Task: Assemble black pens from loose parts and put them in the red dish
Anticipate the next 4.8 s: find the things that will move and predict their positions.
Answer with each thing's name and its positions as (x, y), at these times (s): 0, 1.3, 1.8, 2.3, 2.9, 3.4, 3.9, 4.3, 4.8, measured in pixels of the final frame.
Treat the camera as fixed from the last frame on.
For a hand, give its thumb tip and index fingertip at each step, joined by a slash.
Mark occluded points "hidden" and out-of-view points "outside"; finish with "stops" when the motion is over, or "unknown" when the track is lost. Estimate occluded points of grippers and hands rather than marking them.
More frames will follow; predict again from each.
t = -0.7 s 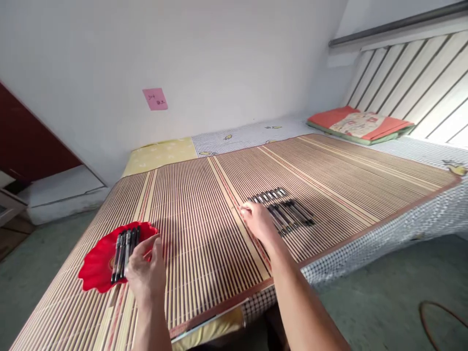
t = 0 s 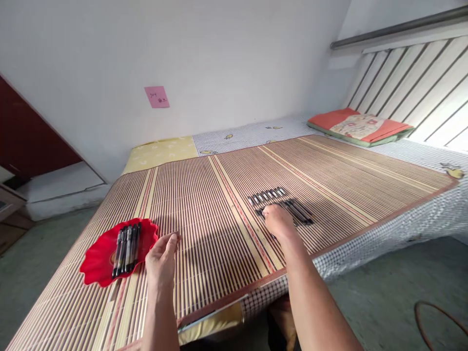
black pen barrel: hidden (214, 233) (219, 233) (219, 234) (220, 234) (209, 226) (204, 232) (204, 235) (208, 231)
thin pen refill: hidden (218, 228) (239, 198) (238, 201) (236, 204) (210, 219) (206, 224) (209, 227) hidden
clear and black pen cap: (252, 201) (252, 201) hidden hidden hidden (251, 202) (243, 212) (234, 205) (223, 208)
left hand: (176, 234)/(177, 235) (224, 239)/(222, 237) (225, 241)/(224, 236) (224, 241)/(224, 236) (222, 239)/(225, 234) (213, 234)/(212, 227) (208, 230)/(211, 229) (212, 231)/(214, 231) (213, 232)/(216, 233)
right hand: (269, 216)/(264, 219) (211, 229)/(220, 231) (238, 198)/(236, 200) (237, 199)/(235, 200) (236, 202)/(232, 205) (257, 205)/(250, 197) (243, 214)/(241, 212) (232, 206)/(228, 203) (220, 211)/(218, 208)

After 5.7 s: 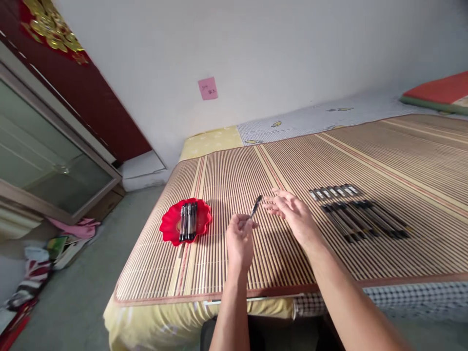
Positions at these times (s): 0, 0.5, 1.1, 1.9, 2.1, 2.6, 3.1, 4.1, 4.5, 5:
black pen barrel: (252, 214) (183, 217) stops
clear and black pen cap: (258, 201) (184, 209) (183, 210) hidden hidden hidden hidden hidden hidden hidden
black pen barrel: (336, 224) (336, 224) (336, 224) (336, 224) (336, 224) (333, 213) (306, 218) (265, 212) (264, 211) (254, 205)
thin pen refill: (341, 223) (341, 223) (341, 223) (341, 223) (336, 222) (322, 220) (309, 217) (266, 212) (267, 209) (270, 192)
left hand: (250, 218)/(249, 220) (181, 219)/(181, 220) (183, 222)/(182, 222) unknown
right hand: (274, 197)/(271, 192) (280, 196)/(279, 202) (280, 196)/(278, 201) (284, 205)/(277, 206) (337, 208)/(329, 212) (333, 216)/(334, 218) (314, 223)/(313, 221) (271, 219)/(269, 217) (273, 218)/(267, 215) (264, 200)/(269, 202)

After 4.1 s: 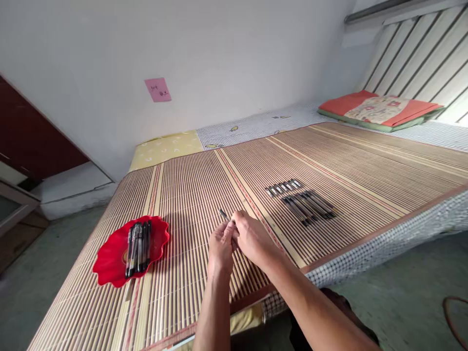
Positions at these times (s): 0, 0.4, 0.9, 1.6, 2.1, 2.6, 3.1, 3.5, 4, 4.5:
black pen barrel: (227, 220) (226, 220) (214, 217) (226, 216) (234, 218) (235, 218) (237, 219) (238, 218) (231, 224) (225, 215)
thin pen refill: (229, 219) (229, 217) (229, 199) (247, 206) (261, 186) (261, 186) (264, 189) (251, 197) (230, 210) (224, 205)
left hand: (237, 219)/(236, 232) (235, 218)/(237, 217) (230, 216)/(229, 223) (230, 214)/(240, 221) (235, 217)/(241, 215) (235, 218)/(241, 213) (239, 221)/(242, 219) (240, 220)/(243, 215) (234, 215)/(238, 219) (229, 217)/(230, 221)
right hand: (234, 226)/(233, 225) (236, 224)/(231, 223) (224, 209)/(229, 209) (250, 185)/(246, 191) (277, 166)/(271, 170) (278, 166)/(272, 169) (281, 165)/(273, 167) (255, 181)/(248, 182) (228, 202)/(225, 206) (222, 205)/(225, 214)

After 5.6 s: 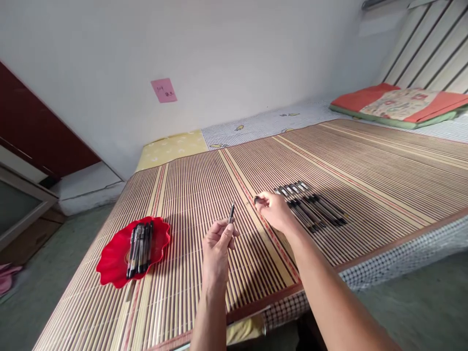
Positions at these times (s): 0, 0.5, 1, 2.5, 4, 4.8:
black pen barrel: (230, 222) (231, 223) (234, 224) (227, 226) (251, 224) (251, 221)
clear and black pen cap: (259, 201) (259, 205) (250, 202) (247, 205) (258, 200) (259, 200)
left hand: (234, 223)/(233, 223) (235, 224)/(235, 224) (239, 225)/(239, 225) (235, 224)/(232, 223) (253, 235)/(248, 235) (252, 234)/(249, 234)
right hand: (259, 205)/(255, 203) (251, 198)/(249, 198) (239, 203)/(238, 207) (232, 203)/(238, 210) (259, 183)/(253, 186) (261, 183)/(253, 186)

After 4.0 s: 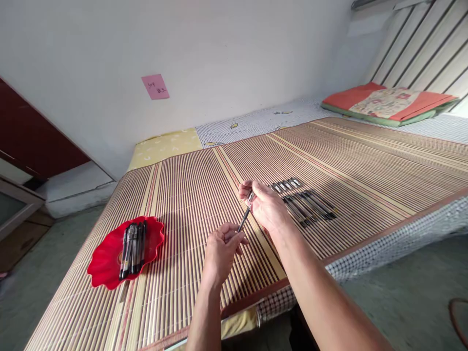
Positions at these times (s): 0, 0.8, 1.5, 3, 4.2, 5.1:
black pen barrel: (243, 220) (243, 217) (219, 229) (131, 250) stops
clear and black pen cap: (251, 197) (251, 196) (234, 209) hidden hidden hidden
black pen barrel: (295, 212) (295, 212) hidden hidden (272, 226) (240, 224)
thin pen refill: (298, 211) (298, 211) hidden hidden (279, 224) (242, 220)
left hand: (247, 231)/(242, 231) (246, 230)/(243, 231) (234, 231)/(229, 233) (157, 229)/(155, 223) (216, 222)/(217, 224) (247, 223)/(251, 226)
right hand: (252, 180)/(246, 183) (254, 180)/(246, 183) (230, 198)/(224, 207) (276, 196)/(269, 200) (279, 214)/(277, 217) (242, 224)/(244, 225)

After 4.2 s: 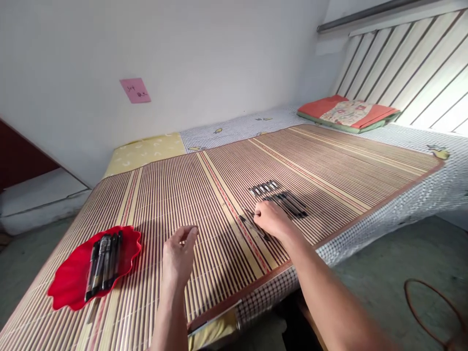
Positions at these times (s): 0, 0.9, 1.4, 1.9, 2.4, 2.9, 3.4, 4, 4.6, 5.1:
black pen barrel: (250, 228) (218, 227) (213, 231) (216, 227) (215, 227) (215, 227) (217, 224) (220, 232) (221, 235) (224, 239)
thin pen refill: (256, 226) (221, 224) (223, 208) (234, 193) (237, 189) (235, 193) (220, 213) (222, 222) (223, 220) (224, 225)
left hand: (195, 228)/(197, 230) (224, 227)/(230, 230) (214, 226)/(216, 226) (217, 228)/(219, 227) (216, 228)/(218, 227) (217, 228)/(218, 226) (216, 228)/(219, 225) (221, 230)/(225, 229) (223, 230)/(226, 232) (228, 235)/(225, 235)
right hand: (258, 216)/(257, 219) (222, 229)/(224, 229) (221, 211)/(225, 213) (230, 196)/(234, 198) (232, 193)/(235, 198) (232, 196)/(235, 199) (226, 206)/(221, 204) (217, 213)/(221, 213) (221, 208)/(218, 212) (217, 213)/(220, 215)

